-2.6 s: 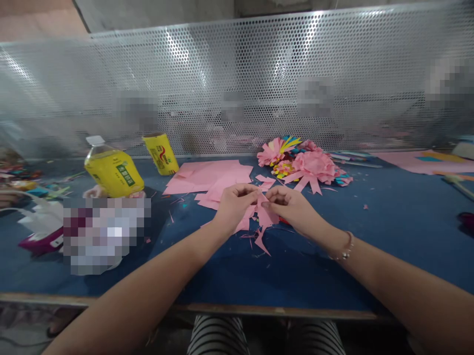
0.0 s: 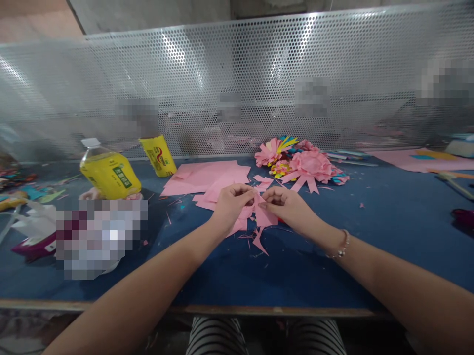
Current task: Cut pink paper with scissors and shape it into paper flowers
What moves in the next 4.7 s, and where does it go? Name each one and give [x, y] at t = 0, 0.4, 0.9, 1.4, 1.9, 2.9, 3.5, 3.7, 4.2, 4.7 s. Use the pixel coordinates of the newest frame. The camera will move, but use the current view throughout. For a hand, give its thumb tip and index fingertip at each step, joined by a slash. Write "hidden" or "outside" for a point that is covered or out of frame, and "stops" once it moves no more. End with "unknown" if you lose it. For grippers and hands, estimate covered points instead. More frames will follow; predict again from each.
small folded pink paper piece: [263, 210] [265, 210] [267, 207] [268, 205] [270, 210] [271, 212] [271, 213] [271, 212] [268, 207] [262, 198]
left hand: [258, 191]/[256, 194] [261, 193]/[260, 195] [263, 197]/[260, 199] [262, 199]/[262, 200] [265, 204]/[265, 206] [269, 204]/[264, 208] [270, 206]/[264, 209] [271, 206]/[264, 209] [268, 199]/[261, 202] [258, 190]/[253, 194]
right hand: [260, 205]/[264, 203] [262, 201]/[265, 200] [264, 197]/[268, 195] [266, 193]/[266, 195] [269, 193]/[272, 196] [268, 193]/[269, 195] stops

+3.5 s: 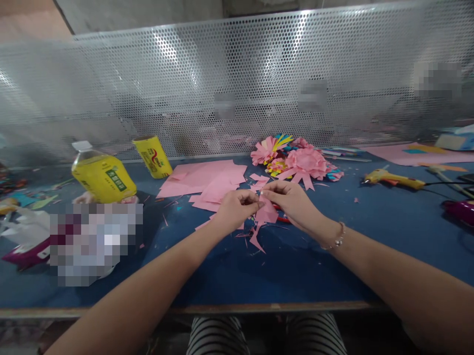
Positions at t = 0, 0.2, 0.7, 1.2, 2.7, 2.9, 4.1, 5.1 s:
small folded pink paper piece: [266, 211] [266, 210] [263, 206] [257, 197] [253, 201] [252, 201] [259, 184] [245, 181]
red-handled scissors: [280, 218] [280, 218] [280, 218] [280, 218] [280, 218] [280, 218] [280, 218] [269, 205]
left hand: [265, 204]/[260, 207] [266, 204]/[260, 208] [263, 197]/[256, 201] [252, 189]/[248, 193] [246, 185]/[246, 193] [246, 185]/[245, 193] [256, 195]/[245, 188] [244, 185]/[241, 191]
right hand: [262, 192]/[264, 195] [261, 194]/[263, 195] [262, 192]/[264, 195] [262, 193]/[263, 192] [262, 196]/[266, 202] [262, 196]/[267, 202] [263, 189]/[267, 188] [272, 206]/[274, 200]

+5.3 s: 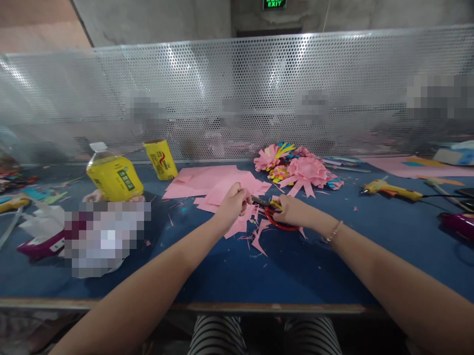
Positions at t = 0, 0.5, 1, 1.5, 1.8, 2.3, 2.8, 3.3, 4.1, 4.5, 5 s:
small folded pink paper piece: [250, 185] [239, 177] [232, 173] [233, 174] [232, 172] [242, 175] stops
red-handled scissors: [273, 210] [283, 193] [274, 207] [268, 206] [267, 208] [269, 205] stops
left hand: [248, 191]/[246, 195] [242, 184]/[240, 189] [234, 178]/[234, 186] [235, 178]/[237, 184] [234, 178]/[235, 189] [244, 179]/[244, 188] [247, 180]/[247, 190] stops
right hand: [276, 213]/[279, 207] [267, 194]/[275, 200] [261, 208]/[269, 208] [258, 212]/[267, 213] [258, 213]/[266, 215] [260, 213]/[264, 213] [258, 212]/[264, 212] [258, 212]/[266, 212] [256, 214]/[266, 213] [256, 214]/[267, 215] [260, 211]/[264, 214]

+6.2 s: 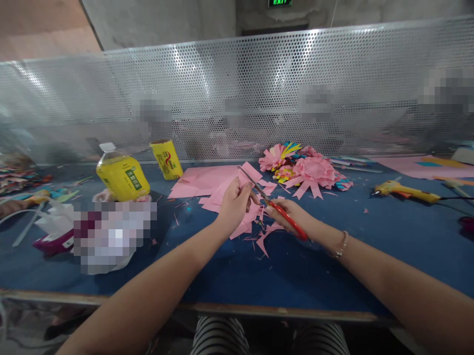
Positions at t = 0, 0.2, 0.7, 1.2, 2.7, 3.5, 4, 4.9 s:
small folded pink paper piece: [248, 177] [250, 177] [253, 179] [252, 179] [253, 180] [256, 181] [256, 182] [255, 185]
left hand: [252, 182]/[248, 190] [253, 183]/[252, 192] [254, 186]/[254, 192] [254, 186]/[252, 190] [256, 186]/[253, 193] [259, 190]/[257, 194] stops

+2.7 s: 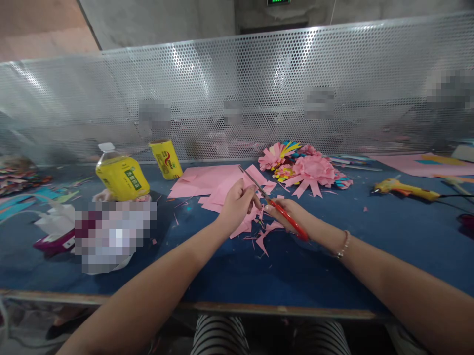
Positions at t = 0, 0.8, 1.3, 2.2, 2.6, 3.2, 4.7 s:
small folded pink paper piece: [253, 179] [256, 181] [256, 181] [254, 184] [252, 190] [263, 193] [267, 195]
red-handled scissors: [273, 204] [276, 203] [275, 204] [277, 202] [278, 210] [280, 217] [280, 217]
left hand: [255, 185]/[253, 192] [258, 189]/[257, 193] [258, 188]/[254, 193] [260, 189]/[254, 195] [254, 191]/[254, 198] [262, 195]/[255, 195] [268, 202]/[269, 196]
right hand: [262, 210]/[271, 216] [263, 206]/[272, 215] [262, 206]/[271, 215] [263, 204]/[275, 213] [276, 211]/[280, 209] [268, 201]/[268, 205] [269, 201]/[269, 197]

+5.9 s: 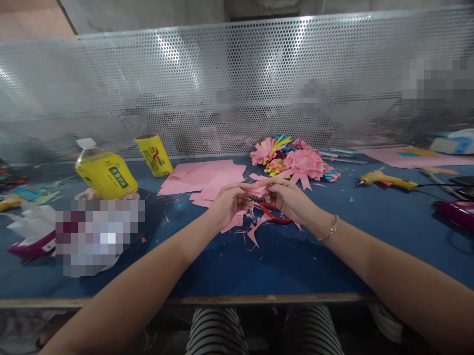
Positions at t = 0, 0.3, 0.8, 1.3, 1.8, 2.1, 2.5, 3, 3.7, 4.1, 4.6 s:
left hand: [246, 194]/[254, 188] [253, 191]/[255, 189] [255, 195]/[255, 184] [251, 185]/[250, 184] [249, 184]/[248, 184] [250, 185]/[249, 187] [250, 185]/[248, 187] [248, 184]/[247, 187] [245, 183]/[246, 188] [258, 200]/[259, 202] [258, 193]/[258, 197]
right hand: [267, 189]/[262, 186] [265, 185]/[262, 184] [262, 188]/[259, 184] [260, 192]/[259, 187] [258, 192]/[258, 188] [257, 194]/[256, 193] [256, 194]/[256, 194] [256, 195]/[256, 194] [263, 186]/[262, 182] [267, 183]/[267, 175] [267, 180]/[262, 180]

